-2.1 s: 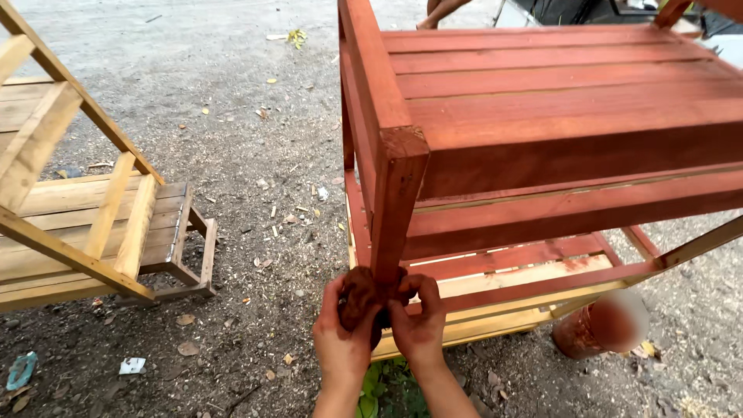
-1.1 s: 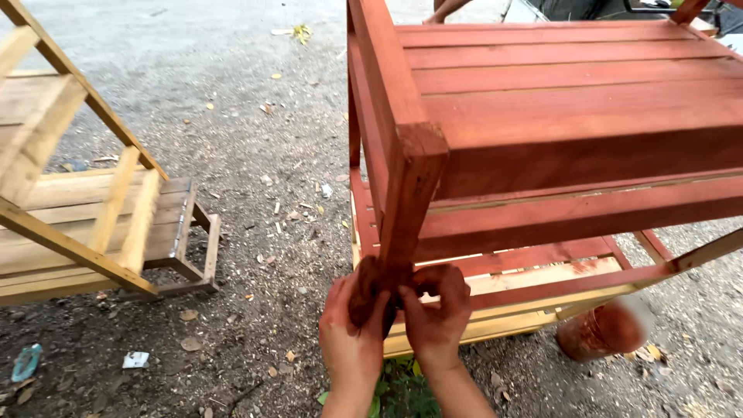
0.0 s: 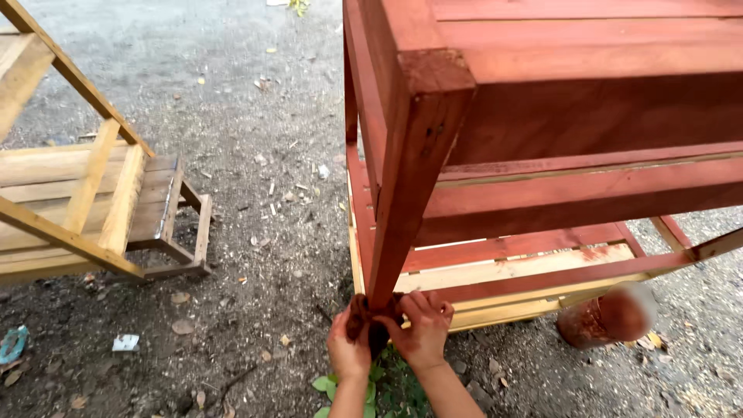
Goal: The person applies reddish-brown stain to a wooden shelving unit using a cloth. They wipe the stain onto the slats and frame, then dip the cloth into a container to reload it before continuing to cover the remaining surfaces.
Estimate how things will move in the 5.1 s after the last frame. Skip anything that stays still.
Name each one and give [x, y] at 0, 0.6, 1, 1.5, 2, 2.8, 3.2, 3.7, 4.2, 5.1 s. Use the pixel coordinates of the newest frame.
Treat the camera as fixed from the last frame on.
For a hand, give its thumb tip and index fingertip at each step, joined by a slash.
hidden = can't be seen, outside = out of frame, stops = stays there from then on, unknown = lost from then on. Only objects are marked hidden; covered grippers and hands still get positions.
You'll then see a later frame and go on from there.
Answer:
stain-soaked dark reddish-brown cloth: [367, 320] [396, 385] [461, 373] [479, 328] [447, 294] [630, 274] [508, 284] [466, 297] [475, 294] [488, 269]
left hand: [365, 317]/[356, 299] [393, 377]/[380, 370] [462, 361]/[444, 347] [457, 328]/[438, 317] [446, 312]/[436, 301] [482, 336]/[471, 316] [463, 337]/[457, 310] [444, 333]/[447, 315] [437, 288]/[436, 267] [422, 244]/[413, 246]
right hand: [378, 317]/[398, 315] [426, 366]/[444, 377] [493, 356]/[492, 331] [468, 321]/[482, 290] [470, 324]/[452, 292] [618, 300]/[637, 267] [501, 327]/[504, 290] [480, 338]/[473, 313] [476, 303]/[475, 283] [499, 285]/[476, 249]

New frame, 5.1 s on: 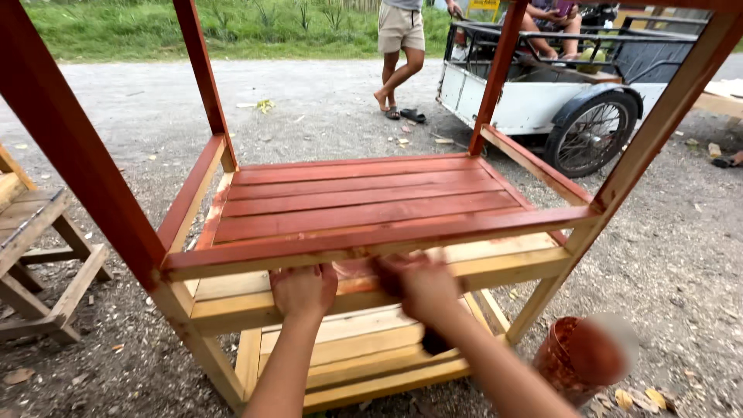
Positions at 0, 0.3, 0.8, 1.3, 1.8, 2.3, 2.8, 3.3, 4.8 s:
stain-soaked dark reddish-brown cloth: [397, 279] [463, 275] [351, 284] [341, 287] [360, 285] [234, 300] [266, 308] [245, 353] [288, 348]
left hand: [323, 258]/[317, 265] [331, 256]/[323, 271] [304, 267]/[296, 251] [304, 277]/[304, 256] [223, 306]/[222, 286] [205, 316]/[157, 296] [180, 335]/[165, 307] [189, 301]/[170, 298] [298, 370]/[246, 342]
right hand: [411, 298]/[381, 257] [466, 291]/[455, 246] [374, 309]/[350, 272] [354, 315]/[332, 275] [376, 313]/[353, 275] [264, 336]/[238, 292] [283, 329]/[260, 287] [230, 324]/[221, 287] [314, 316]/[308, 289]

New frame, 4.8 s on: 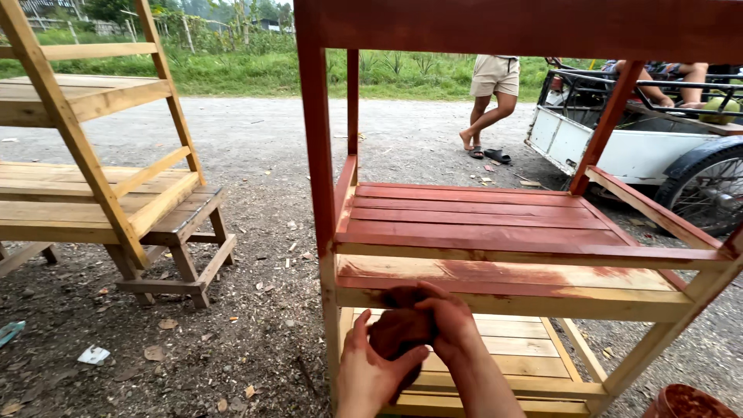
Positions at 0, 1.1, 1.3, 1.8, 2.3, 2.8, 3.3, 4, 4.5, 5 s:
stain-soaked dark reddish-brown cloth: [398, 327] [449, 337] [443, 336] [458, 314] [471, 318] [599, 315] [472, 288] [488, 279] [400, 277] [474, 272]
left hand: [411, 343]/[367, 313] [414, 308]/[396, 307] [418, 304]/[439, 322] [436, 286]/[438, 286] [448, 281]/[470, 291] [437, 290]/[427, 283] [398, 297]/[396, 288] [393, 283]/[392, 268] [383, 268]/[381, 253] [390, 268]/[380, 238]
right hand: [421, 305]/[415, 284] [476, 298]/[451, 300] [469, 300]/[441, 303] [508, 319]/[496, 322] [506, 312]/[468, 307] [598, 311]/[610, 305] [447, 297]/[454, 276] [470, 286]/[478, 265] [401, 289]/[414, 288] [462, 282]/[477, 274]

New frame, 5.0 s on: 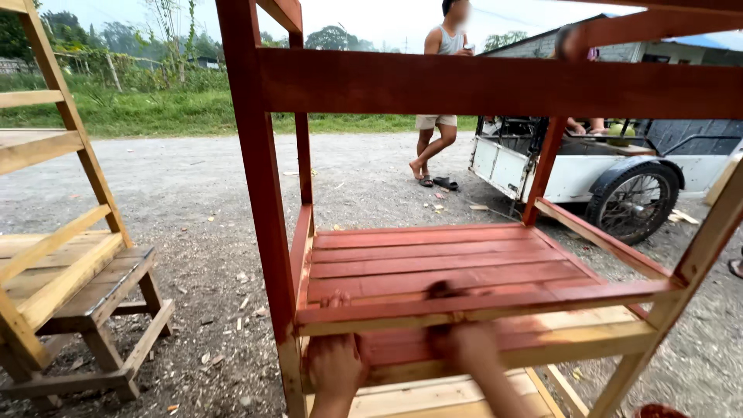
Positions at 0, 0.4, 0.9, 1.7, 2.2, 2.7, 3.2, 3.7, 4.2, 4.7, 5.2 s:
stain-soaked dark reddish-brown cloth: [443, 319] [364, 321] [327, 343] [315, 336] [315, 329] [452, 330] [319, 356] [588, 321] [522, 337] [564, 335] [611, 337]
left hand: [356, 333]/[343, 301] [349, 347]/[342, 322] [297, 353]/[269, 347] [296, 351]/[278, 349] [296, 351]/[278, 350] [295, 351]/[277, 353] [293, 355]/[275, 354] [460, 372]/[463, 346] [485, 322]/[469, 311] [487, 328]/[472, 321] [486, 329]/[471, 322]
right hand: [433, 332]/[447, 321] [357, 330]/[358, 302] [335, 355]/[337, 342] [310, 344]/[306, 329] [307, 339]/[305, 323] [453, 340]/[442, 324] [323, 377]/[316, 358] [578, 339]/[569, 317] [522, 361]/[511, 344] [551, 358]/[545, 344] [591, 360]/[581, 339]

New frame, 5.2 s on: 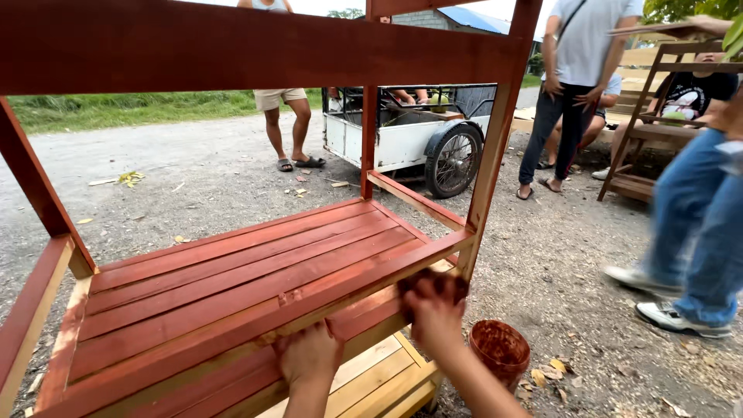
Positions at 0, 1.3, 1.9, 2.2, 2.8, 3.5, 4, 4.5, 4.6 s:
stain-soaked dark reddish-brown cloth: [430, 289] [450, 281] [474, 323] [439, 332] [454, 303] [452, 337] [444, 283] [420, 335] [421, 335]
left hand: [326, 319]/[313, 315] [392, 293]/[379, 263] [387, 291]/[369, 266] [383, 292]/[367, 274] [369, 295]/[355, 274] [374, 296]/[364, 274] [375, 298]/[362, 271] [369, 297]/[354, 274] [347, 306]/[332, 283]
right hand: [418, 315]/[408, 298] [451, 305]/[449, 267] [488, 298]/[485, 305] [466, 263]/[453, 268] [434, 275]/[446, 272] [461, 301]/[464, 295] [462, 259]/[466, 247] [393, 284]/[408, 275] [389, 281]/[402, 275]

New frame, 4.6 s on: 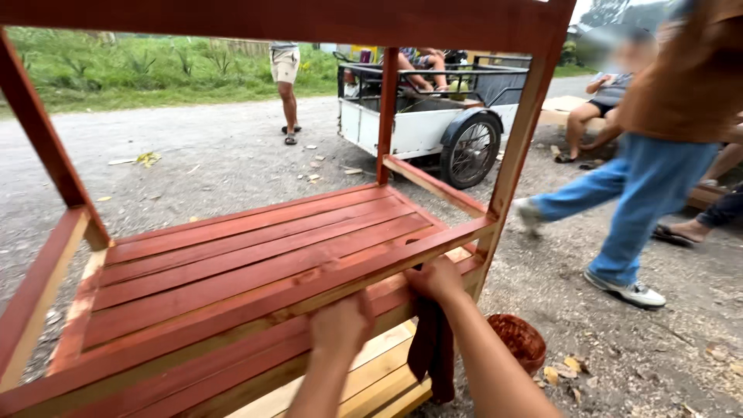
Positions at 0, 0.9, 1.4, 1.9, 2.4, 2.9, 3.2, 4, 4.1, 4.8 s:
stain-soaked dark reddish-brown cloth: [432, 325] [444, 292] [435, 303] [445, 291] [461, 284] [336, 335] [261, 364] [377, 300] [405, 289] [453, 260]
left hand: [358, 292]/[343, 268] [323, 309]/[315, 277] [317, 310]/[308, 284] [321, 305]/[307, 274] [328, 307]/[316, 275] [195, 369]/[186, 350] [139, 393]/[142, 377] [312, 314]/[299, 293] [341, 298]/[325, 271] [377, 283]/[355, 259]
right hand: [401, 269]/[414, 263] [363, 298]/[373, 291] [412, 264]/[429, 260] [397, 294]/[392, 285] [412, 286]/[406, 280] [215, 378]/[214, 360] [137, 397]/[127, 372] [337, 295]/[332, 277] [368, 281]/[359, 263] [422, 264]/[418, 243]

